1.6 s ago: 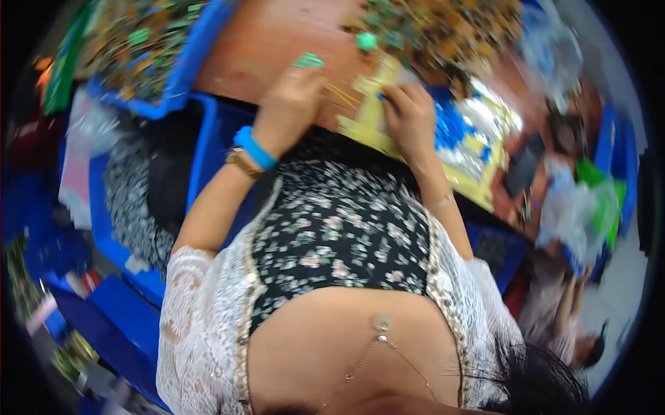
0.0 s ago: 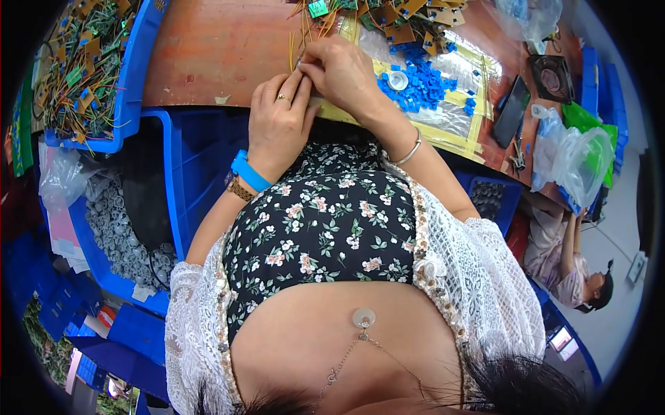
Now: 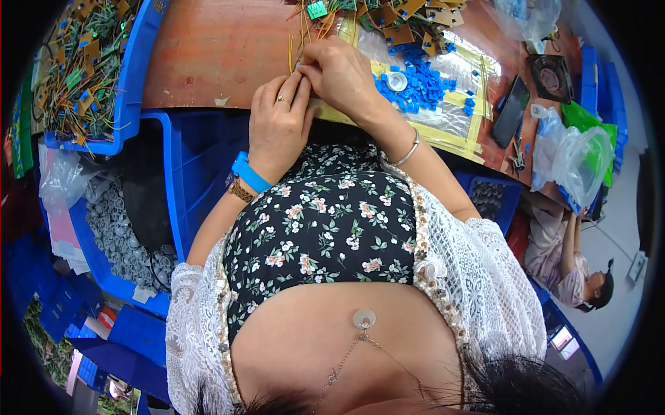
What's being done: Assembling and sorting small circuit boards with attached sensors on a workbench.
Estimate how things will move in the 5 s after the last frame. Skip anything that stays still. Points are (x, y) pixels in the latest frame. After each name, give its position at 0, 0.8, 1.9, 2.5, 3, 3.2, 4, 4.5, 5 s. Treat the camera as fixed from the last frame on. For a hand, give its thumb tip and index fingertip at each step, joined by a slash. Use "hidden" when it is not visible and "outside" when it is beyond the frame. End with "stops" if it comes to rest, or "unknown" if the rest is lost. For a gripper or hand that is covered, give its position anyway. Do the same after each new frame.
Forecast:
wired circuit board assembly: hidden hidden (313, 80) (304, 81) (295, 88) (294, 88) (290, 80) hidden hidden
small blue plastic cap: hidden (353, 72) hidden (332, 84) (295, 79) (294, 78) hidden hidden hidden
left hand: (313, 106)/(310, 78) outside (308, 115)/(319, 97) (297, 115)/(310, 94) (293, 119)/(306, 90) (291, 120)/(306, 91) (281, 114)/(298, 87) outside outside
right hand: (303, 66)/(310, 62) (359, 77)/(359, 70) (337, 93)/(339, 89) (339, 87)/(342, 82) (305, 80)/(310, 76) (300, 78)/(306, 72) (303, 83)/(304, 77) (365, 90)/(356, 74) (429, 95)/(434, 79)

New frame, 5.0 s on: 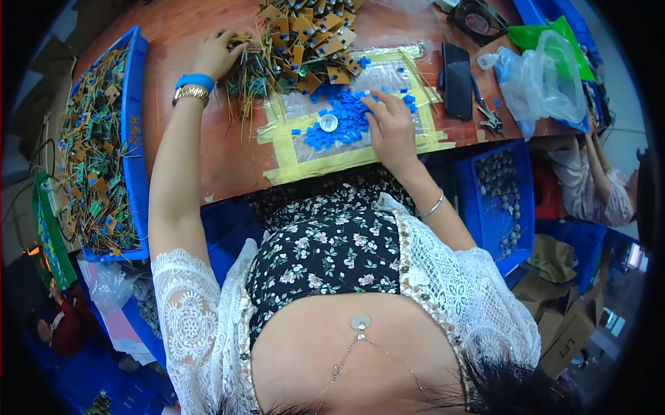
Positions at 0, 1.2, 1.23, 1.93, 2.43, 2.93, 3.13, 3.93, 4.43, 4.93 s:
bunch of wired circuit boards: (245, 60) (215, 92) (215, 94) (214, 103) (207, 119) stops
left hand: (243, 44)/(233, 34) (227, 115)/(215, 90) (227, 114)/(214, 89) (229, 118)/(225, 104) (306, 129)/(304, 110) (336, 121)/(334, 109) (346, 110)/(346, 102) (347, 119)/(351, 101) (330, 99)/(336, 87) (323, 157)/(330, 140)
right hand: (370, 115)/(365, 99) (378, 91)/(392, 65) (377, 91)/(387, 66) (369, 87)/(369, 80) (365, 82)/(367, 79) (357, 96)/(359, 85) (354, 109)/(354, 100) (401, 99)/(403, 93) (370, 109)/(367, 104) (350, 116)/(347, 108)

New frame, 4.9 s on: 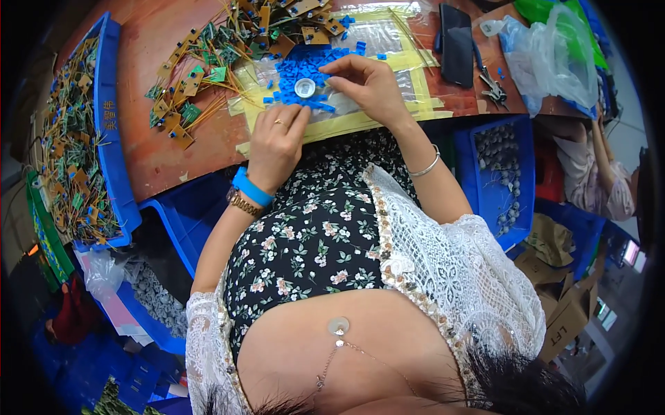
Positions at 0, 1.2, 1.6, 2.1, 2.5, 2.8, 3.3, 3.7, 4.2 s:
wired circuit board assembly: hidden (223, 132) (236, 133) (240, 128) (242, 128) (167, 131) hidden hidden hidden
small blue plastic cap: hidden (251, 132) (239, 128) (213, 125) (187, 122) (170, 121) hidden hidden hidden
left hand: (302, 127)/(308, 108) (226, 164)/(226, 151) (240, 163)/(240, 141) (254, 158)/(247, 139) (251, 156)/(242, 135) (171, 161)/(163, 142) (203, 108)/(193, 88) (191, 100)/(187, 89) (161, 118)/(151, 102)
right hand: (331, 81)/(327, 72) (259, 133)/(260, 127) (245, 129)/(248, 123) (247, 119)/(256, 114) (249, 116)/(252, 114) (267, 96)/(266, 93) (273, 94)/(268, 90) (260, 112)/(258, 107) (256, 102)/(254, 99)

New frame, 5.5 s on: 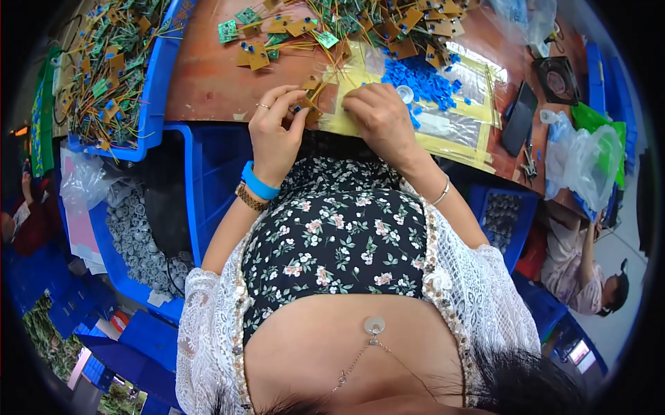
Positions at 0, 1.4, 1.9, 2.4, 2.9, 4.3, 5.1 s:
wired circuit board assembly: (306, 95) (324, 91) (327, 91) (317, 97) hidden hidden hidden
left hand: (306, 108)/(305, 91) (328, 135)/(330, 105) (336, 135)/(332, 106) (316, 126)/(311, 102) (215, 56)/(197, 41) (308, 120)/(313, 110) (310, 137)/(321, 127)
right hand: (356, 112)/(353, 107) (326, 91)/(332, 90) (330, 89)/(341, 91) (353, 93)/(353, 88) (351, 103)/(343, 95) (352, 121)/(347, 115) (348, 109)/(347, 106)

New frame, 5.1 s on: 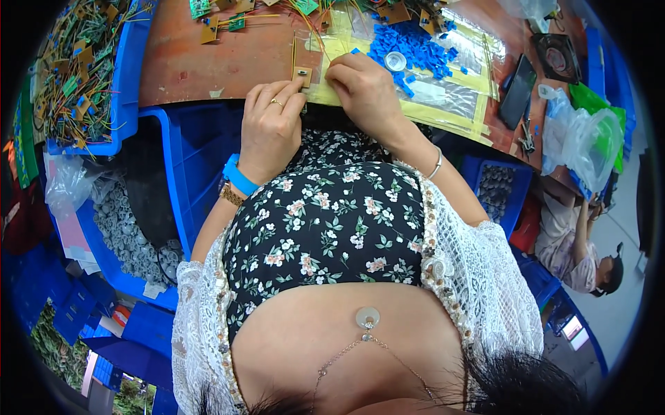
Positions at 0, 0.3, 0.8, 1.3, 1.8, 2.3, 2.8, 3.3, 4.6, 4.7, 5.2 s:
wired circuit board assembly: (209, 31) (209, 31) (209, 31) (209, 31) (209, 31) (209, 31) (209, 31) (209, 31) (304, 71) (305, 70) (290, 64)
small blue plastic cap: hidden (334, 73) (307, 72) (309, 75) (313, 78) (307, 75) (309, 75) hidden hidden hidden hidden
left hand: (292, 110)/(303, 98) (295, 111)/(309, 101) (305, 113)/(317, 86) (305, 112)/(318, 89) (312, 118)/(318, 88) stops
right hand: (333, 77)/(331, 74) (343, 78)/(344, 73) (314, 73)/(319, 68) (316, 78)/(318, 72) (319, 81)/(320, 73) (314, 78)/(319, 73) (318, 75)/(323, 73) (358, 63)/(353, 55) (347, 71)/(346, 66) (347, 71)/(347, 66) (340, 77)/(346, 75)

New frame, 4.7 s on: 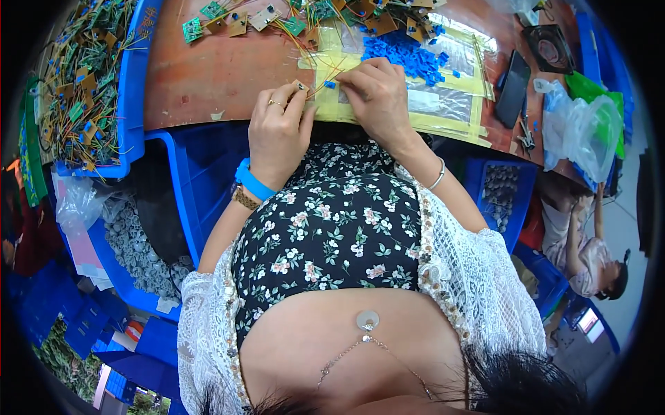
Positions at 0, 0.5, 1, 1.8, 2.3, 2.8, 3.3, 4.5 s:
wired circuit board assembly: (300, 89) (285, 84) (300, 87) (299, 86) (108, 38) hidden hidden hidden
wired circuit board assembly: hidden hidden hidden hidden (215, 25) (244, 48) (296, 85) (307, 92)
small blue plastic cap: (330, 85) (331, 89) (302, 83) hidden hidden hidden hidden hidden
small blue plastic cap: hidden hidden hidden hidden (355, 81) (351, 73) (331, 87) (332, 90)
left hand: (305, 107)/(305, 93) (290, 112)/(300, 87) (304, 126)/(309, 102) (308, 126)/(310, 103) (127, 37)/(112, 17) (244, 52)/(244, 41) (298, 90)/(292, 78) (312, 129)/(311, 106)
right hand: (342, 86)/(341, 81) (335, 92)/(340, 90) (311, 86)/(314, 79) (306, 82)/(311, 76) (368, 89)/(358, 76) (356, 78)/(354, 68) (341, 87)/(343, 82) (341, 90)/(340, 83)

